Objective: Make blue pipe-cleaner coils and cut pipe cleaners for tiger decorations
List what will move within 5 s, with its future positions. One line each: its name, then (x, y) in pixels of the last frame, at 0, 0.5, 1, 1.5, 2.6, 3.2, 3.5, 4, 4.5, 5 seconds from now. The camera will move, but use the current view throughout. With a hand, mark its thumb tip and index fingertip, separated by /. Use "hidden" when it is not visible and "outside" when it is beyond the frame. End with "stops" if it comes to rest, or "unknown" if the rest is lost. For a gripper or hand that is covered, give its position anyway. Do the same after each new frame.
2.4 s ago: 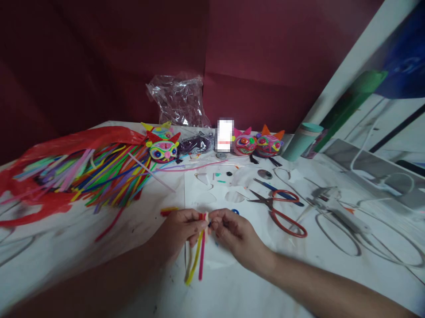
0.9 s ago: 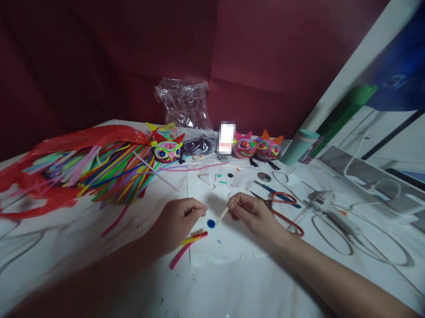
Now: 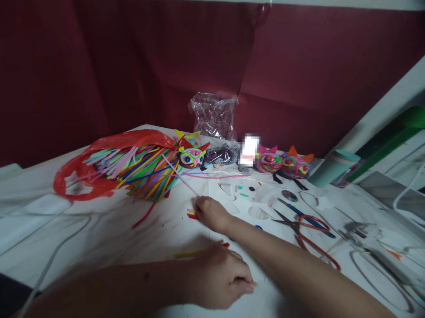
red-handled scissors: (307, 233) (307, 233) (307, 233) (307, 233) (307, 233) (307, 233) (307, 233) (313, 232) (315, 225) (261, 245)
longer cream pipe-cleaner piece: (250, 284) (229, 223) (229, 221) (233, 224) (232, 221) (234, 221) (235, 221) (229, 204) (228, 206) (233, 217)
short cream pipe-cleaner piece: (194, 204) (210, 194) (234, 218) (238, 221) (237, 225) hidden hidden hidden hidden hidden
left hand: (254, 286)/(257, 299) (235, 227)/(233, 238) (237, 220)/(230, 231) (238, 223)/(235, 239) (237, 223)/(239, 225) (231, 231)/(232, 241) (231, 222)/(228, 231) (227, 208)/(226, 217) (226, 209)/(226, 215) (235, 219)/(233, 226)
right hand: (198, 209)/(197, 213) (213, 198)/(213, 201) (232, 221)/(237, 227) (239, 226)/(231, 224) (236, 226)/(236, 241) (239, 235)/(237, 244) (271, 215)/(265, 215) (307, 236)/(296, 218) (310, 228)/(301, 222) (247, 247)/(250, 243)

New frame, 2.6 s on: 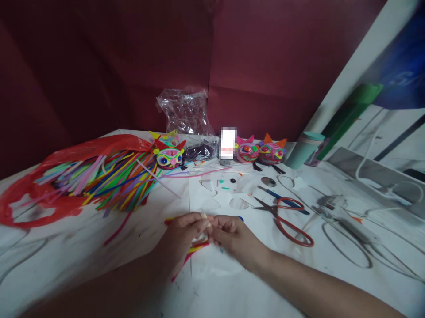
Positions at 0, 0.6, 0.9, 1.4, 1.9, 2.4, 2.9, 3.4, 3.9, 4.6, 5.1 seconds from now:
red-handled scissors: (284, 216) (284, 216) (284, 216) (288, 215) (286, 209) (231, 240) (234, 241) (237, 243) (275, 201) (280, 211) (280, 211)
longer cream pipe-cleaner piece: (205, 221) (209, 220) (211, 219) (201, 204) (201, 205) (205, 217) (207, 220) (208, 221) (192, 196) (172, 180) (192, 196)
left hand: (209, 221)/(213, 223) (206, 231)/(209, 240) (206, 221)/(204, 231) (200, 208)/(199, 217) (199, 209)/(201, 215) (206, 218)/(206, 226) (209, 221)/(206, 230) (209, 223)/(207, 233) (191, 199)/(191, 204) (174, 183)/(175, 186) (195, 199)/(197, 205)
right hand: (206, 226)/(210, 241) (214, 233)/(214, 242) (244, 207)/(239, 208) (283, 220)/(273, 204) (282, 212)/(275, 207) (219, 246)/(223, 240) (222, 244)/(224, 244) (224, 245)/(232, 249) (271, 201)/(270, 197) (210, 245)/(208, 248) (216, 230)/(210, 234)

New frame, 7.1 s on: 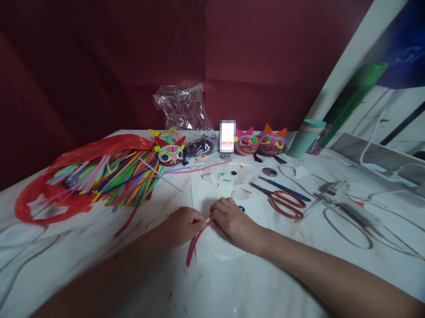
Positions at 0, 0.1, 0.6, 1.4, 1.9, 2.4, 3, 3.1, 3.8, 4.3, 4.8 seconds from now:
bunch of yellow, pink and red pipe cleaners: (197, 237) (196, 235) (198, 229) (202, 231) (201, 229) (202, 232) (202, 231) (202, 229) (205, 230) (203, 223) (209, 230)
longer cream pipe-cleaner piece: (207, 221) (208, 218) (208, 208) (209, 210) (205, 206) (215, 208) (208, 220) (208, 217) (209, 216) (203, 209) (204, 213)
white sheet with cut-outs: (227, 210) (227, 210) (227, 210) (227, 210) (227, 210) (227, 210) (227, 210) (227, 210) (227, 210) (227, 210) (230, 227)
left hand: (203, 224)/(199, 235) (205, 223)/(202, 234) (211, 215)/(209, 223) (214, 216)/(214, 229) (211, 212)/(212, 224) (216, 219)/(215, 229) (213, 215)/(215, 221) (212, 213)/(213, 220) (210, 213)/(213, 224) (205, 204)/(208, 206) (208, 204)/(209, 207)
right hand: (213, 220)/(212, 225) (213, 218)/(212, 222) (215, 213)/(212, 216) (215, 211)/(211, 212) (218, 212)/(205, 201) (221, 199)/(221, 206) (214, 208)/(215, 212) (214, 209)/(212, 206) (215, 212)/(206, 206) (212, 205)/(211, 217) (203, 224)/(205, 241)

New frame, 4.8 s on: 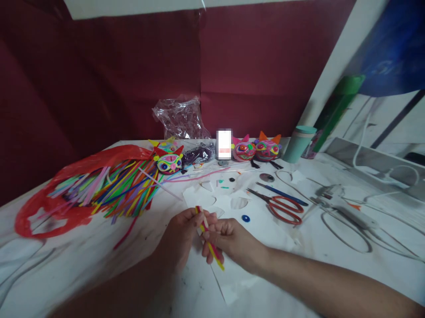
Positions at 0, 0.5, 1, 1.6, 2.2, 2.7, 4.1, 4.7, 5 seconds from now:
bunch of yellow, pink and red pipe cleaners: (209, 238) (208, 225) (208, 239) (206, 215) (203, 194) (187, 203) (220, 219) (207, 205) (205, 205)
longer cream pipe-cleaner piece: (205, 222) (204, 210) (209, 226) hidden hidden hidden hidden hidden hidden
left hand: (207, 212)/(209, 216) (206, 207)/(210, 210) (211, 223)/(212, 232) (206, 233)/(206, 251) (209, 224)/(213, 225) (205, 217)/(209, 227) (217, 238)/(217, 252) (213, 220)/(213, 229) (212, 218)/(212, 227)
right hand: (203, 232)/(206, 250) (257, 190)/(259, 198) (212, 218)/(201, 214) (215, 234)/(214, 236) (220, 202)/(220, 217) (205, 225)/(202, 239) (215, 218)/(221, 227) (287, 191)/(283, 187) (280, 206)/(280, 201)

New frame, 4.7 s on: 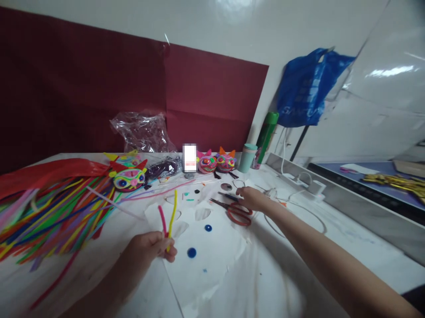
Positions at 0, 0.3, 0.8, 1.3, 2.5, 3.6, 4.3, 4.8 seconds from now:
red-handled scissors: (234, 210) (233, 209) (224, 208) (201, 248) (203, 252) (225, 203) (232, 207) (232, 207)
bunch of yellow, pink and red pipe cleaners: (168, 223) (166, 224) (168, 223) (176, 236) (175, 238) (158, 223) (168, 242) (158, 254)
longer cream pipe-cleaner piece: hidden hidden hidden hidden hidden hidden (163, 241) (154, 254)
left hand: (173, 238)/(174, 248) (172, 236)/(173, 246) (172, 237)/(174, 247) (176, 255)/(174, 267) (173, 256)/(169, 272) (163, 223)/(162, 230) (149, 218)/(153, 225) (134, 237)/(134, 243)
right hand: (239, 199)/(237, 197) (236, 213)/(235, 209) (223, 214)/(218, 209) (198, 259)/(195, 259) (195, 260)/(204, 260) (217, 202)/(213, 202) (165, 237)/(174, 238) (166, 253)/(157, 253)

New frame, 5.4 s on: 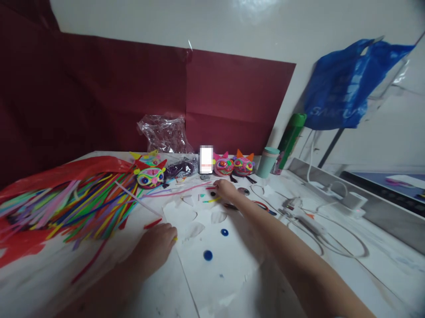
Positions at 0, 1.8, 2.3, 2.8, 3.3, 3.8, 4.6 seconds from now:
bunch of yellow, pink and red pipe cleaners: (175, 238) (164, 230) stops
short red pipe-cleaner piece: (153, 224) (153, 224) (153, 224) (157, 223) (162, 222) (167, 221) (198, 239)
left hand: (173, 239)/(174, 246) (159, 222)/(161, 227) (153, 211)/(156, 215) unknown
right hand: (214, 190)/(214, 186) (217, 226)/(216, 231) (217, 227)/(216, 232) (216, 227)/(218, 233) (216, 227)/(218, 233) (216, 227)/(218, 233) (202, 246)/(200, 249)

